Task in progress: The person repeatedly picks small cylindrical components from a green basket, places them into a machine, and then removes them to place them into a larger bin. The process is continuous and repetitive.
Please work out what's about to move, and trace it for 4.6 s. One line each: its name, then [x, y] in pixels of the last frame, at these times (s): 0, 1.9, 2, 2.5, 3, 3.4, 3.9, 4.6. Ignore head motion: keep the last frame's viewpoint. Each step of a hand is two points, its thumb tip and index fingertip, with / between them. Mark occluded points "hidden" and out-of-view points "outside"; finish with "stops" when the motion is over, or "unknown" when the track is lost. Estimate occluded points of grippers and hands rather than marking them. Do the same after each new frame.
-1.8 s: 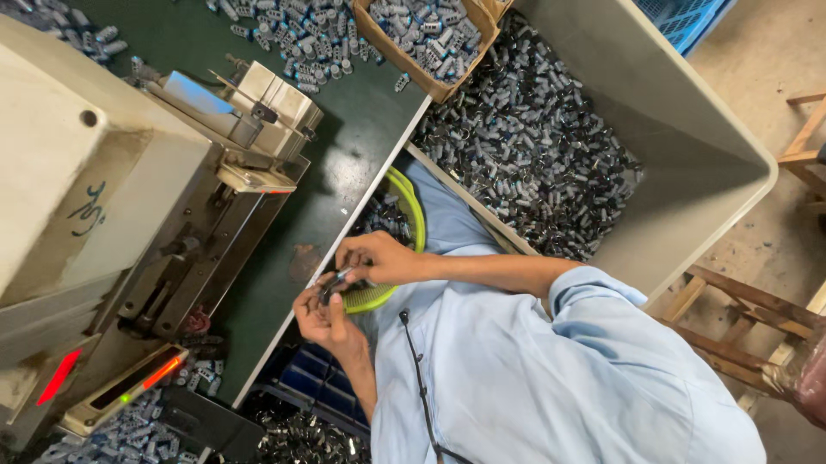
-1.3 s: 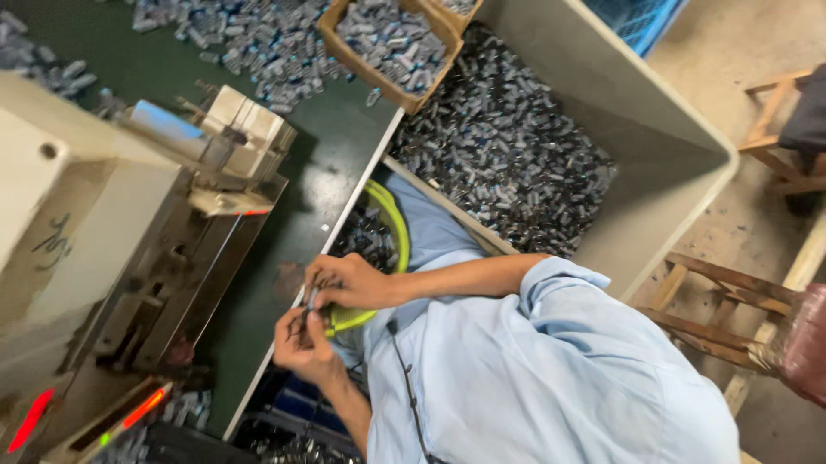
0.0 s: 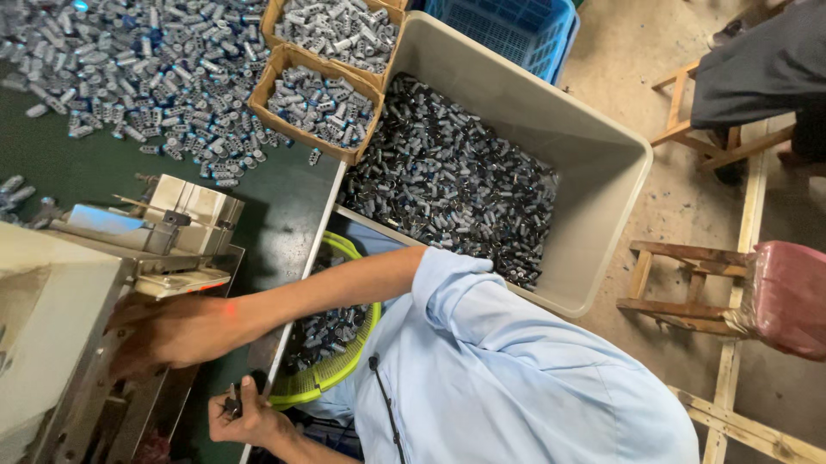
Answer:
small grey-blue cylindrical component: hidden hidden hidden [352, 313] [338, 328] [333, 301] hidden hidden
black and silver metal clip: hidden hidden hidden hidden hidden [281, 432] [249, 409] hidden
left hand: [248, 376]/[245, 404] [342, 357]/[333, 359] [342, 349]/[331, 350] [350, 318]/[344, 318] [337, 335]/[325, 337] [291, 398]/[282, 401] [248, 372]/[263, 399] [221, 429]/[227, 431]

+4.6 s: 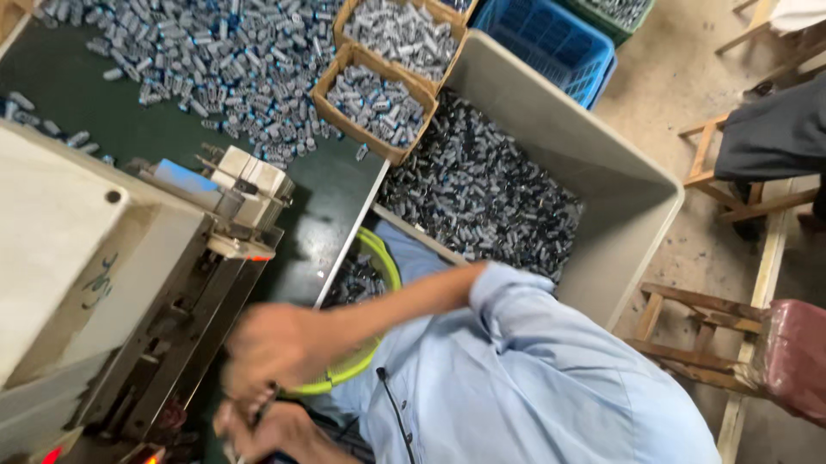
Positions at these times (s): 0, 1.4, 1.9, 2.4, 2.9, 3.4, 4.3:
left hand: [234, 400]/[239, 404] [399, 386]/[404, 369] [383, 385]/[374, 374] outside outside outside outside
right hand: [258, 375]/[238, 381] [175, 351]/[137, 347] [215, 313]/[196, 311] [328, 340]/[324, 352] [363, 321]/[357, 319] [339, 330]/[336, 314] [358, 333]/[349, 329]

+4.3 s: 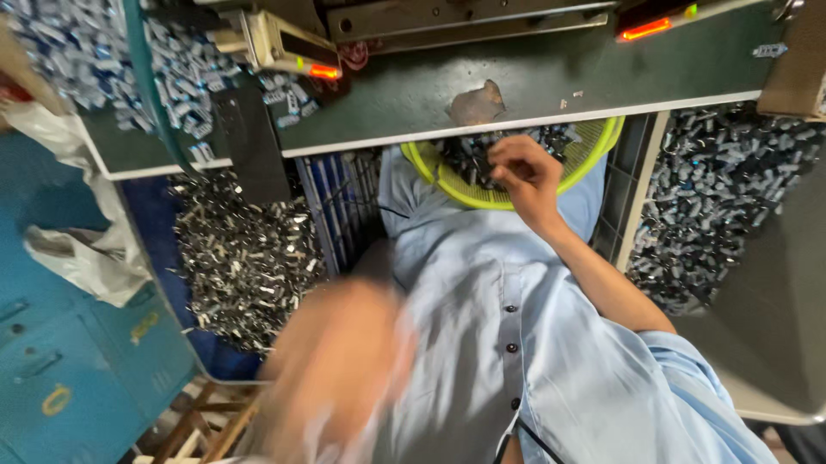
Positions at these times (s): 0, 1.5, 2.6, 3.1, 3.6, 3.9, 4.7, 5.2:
small grey-blue cylindrical component: hidden [458, 172] [510, 149] hidden hidden hidden hidden hidden
left hand: [417, 309]/[419, 274] [445, 183]/[438, 174] [195, 327]/[194, 326] [457, 203]/[452, 192] [523, 161]/[514, 147] [471, 146]/[474, 129] [507, 194]/[502, 182] [485, 248]/[483, 235]
right hand: [494, 171]/[497, 161] [482, 174]/[471, 170] [497, 155]/[509, 128] unknown

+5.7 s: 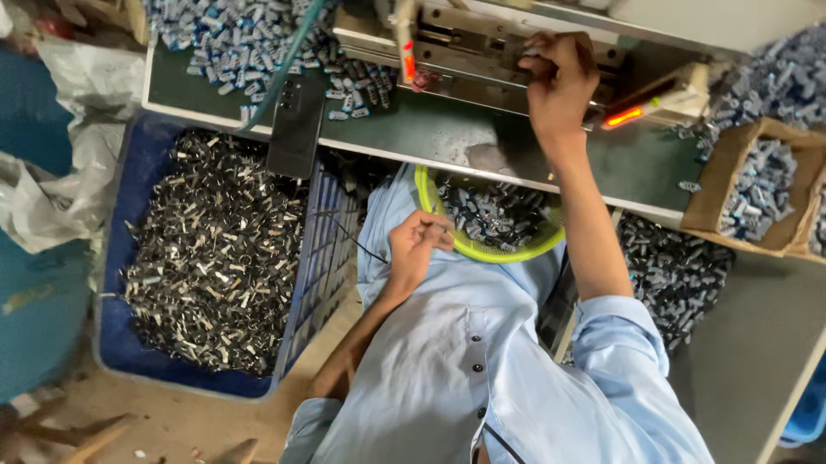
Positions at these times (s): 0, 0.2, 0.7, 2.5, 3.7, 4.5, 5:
small grey-blue cylindrical component: hidden hidden hidden hidden [474, 217] [495, 209] hidden
left hand: [436, 224]/[443, 224] [411, 227]/[430, 239] [432, 226]/[422, 210] [435, 217]/[442, 213] [460, 217]/[456, 209] [309, 220]/[321, 213] [447, 222]/[446, 205]
right hand: [544, 70]/[540, 58] [536, 52]/[532, 40] [456, 216]/[457, 212] [517, 141]/[513, 141] [469, 225]/[476, 214] [508, 195]/[515, 196] unknown

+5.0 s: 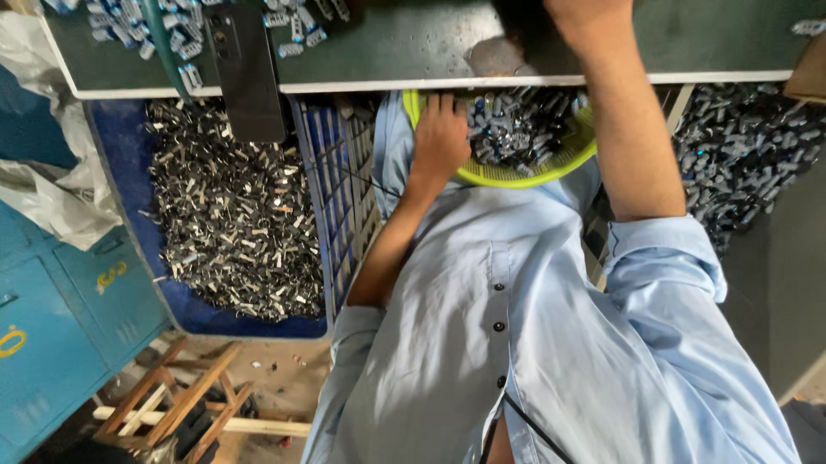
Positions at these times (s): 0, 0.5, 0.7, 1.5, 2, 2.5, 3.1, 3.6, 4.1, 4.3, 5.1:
small grey-blue cylindrical component: hidden hidden hidden [499, 136] [498, 137] [516, 124] [491, 184] [499, 139] hidden hidden hidden
left hand: [469, 132]/[465, 110] [459, 136]/[459, 126] [463, 150]/[454, 135] [480, 146]/[468, 129] [481, 149]/[472, 145] [414, 145]/[423, 123] [472, 178]/[482, 186] [382, 129]/[399, 148] [402, 129]/[408, 134] [386, 122]/[394, 118] [432, 125]/[424, 112]

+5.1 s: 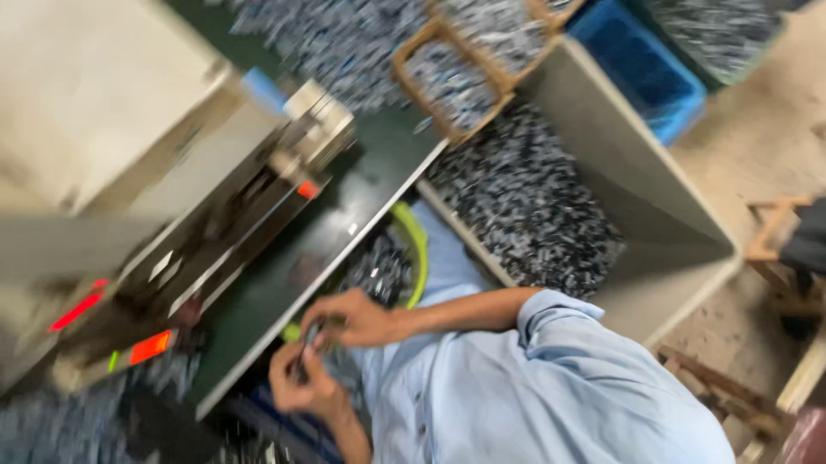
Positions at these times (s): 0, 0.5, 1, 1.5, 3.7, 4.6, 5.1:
small grey-blue cylindrical component: [311, 335] [329, 283] hidden hidden hidden hidden hidden
left hand: [308, 346]/[299, 344] outside [354, 352]/[359, 336] [369, 264]/[360, 241] [299, 365]/[320, 360] [330, 376]/[318, 366] [358, 337]/[355, 333]
right hand: [320, 342]/[309, 329] [333, 274]/[335, 265] [261, 224]/[244, 220] [275, 233]/[264, 231] [279, 227]/[265, 228] [350, 320]/[348, 300] unknown

